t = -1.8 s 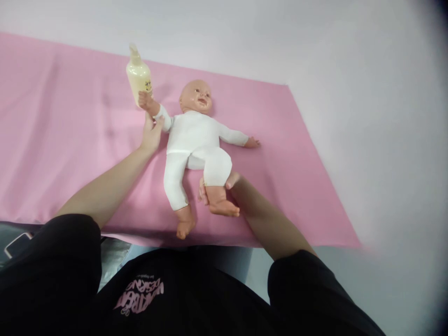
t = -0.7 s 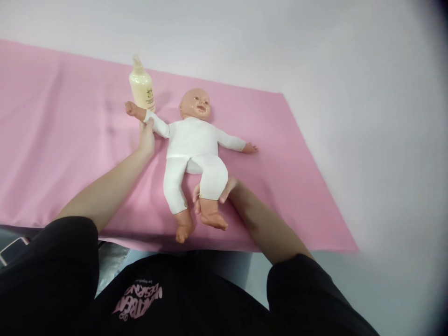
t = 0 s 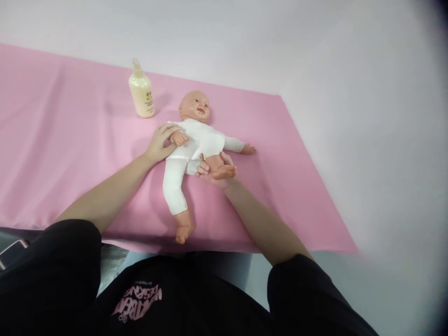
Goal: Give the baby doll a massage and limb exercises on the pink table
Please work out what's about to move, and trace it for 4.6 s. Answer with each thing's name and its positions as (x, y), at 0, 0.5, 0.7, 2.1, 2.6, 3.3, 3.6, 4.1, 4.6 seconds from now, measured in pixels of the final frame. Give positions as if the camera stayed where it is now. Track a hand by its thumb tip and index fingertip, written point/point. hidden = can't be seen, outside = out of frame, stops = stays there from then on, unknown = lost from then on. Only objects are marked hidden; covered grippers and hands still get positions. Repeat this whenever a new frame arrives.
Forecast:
left hand: (182, 144)/(181, 130) (153, 120)/(152, 111) (154, 121)/(157, 114) (160, 124)/(158, 114) (180, 141)/(181, 128) unknown
right hand: (216, 147)/(201, 158) (224, 208)/(193, 201) (225, 213)/(192, 206) (222, 194)/(196, 191) (221, 150)/(205, 160) unknown

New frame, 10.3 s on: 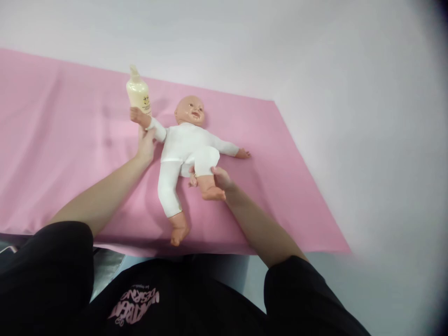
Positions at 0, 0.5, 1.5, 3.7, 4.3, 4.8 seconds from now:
left hand: (154, 124)/(151, 122) (143, 126)/(143, 123) unknown
right hand: (211, 167)/(189, 174) (209, 201)/(186, 199) (218, 203)/(192, 205) (210, 164)/(191, 161) unknown

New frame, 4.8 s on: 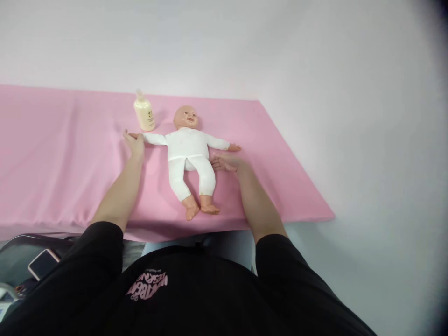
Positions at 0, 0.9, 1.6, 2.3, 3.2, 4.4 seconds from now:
left hand: (142, 137)/(130, 126) (162, 145)/(153, 134) (164, 146)/(158, 137) stops
right hand: (210, 154)/(205, 159) (230, 140)/(225, 140) (231, 138)/(227, 137) (228, 136)/(229, 133) (233, 135)/(237, 130) unknown

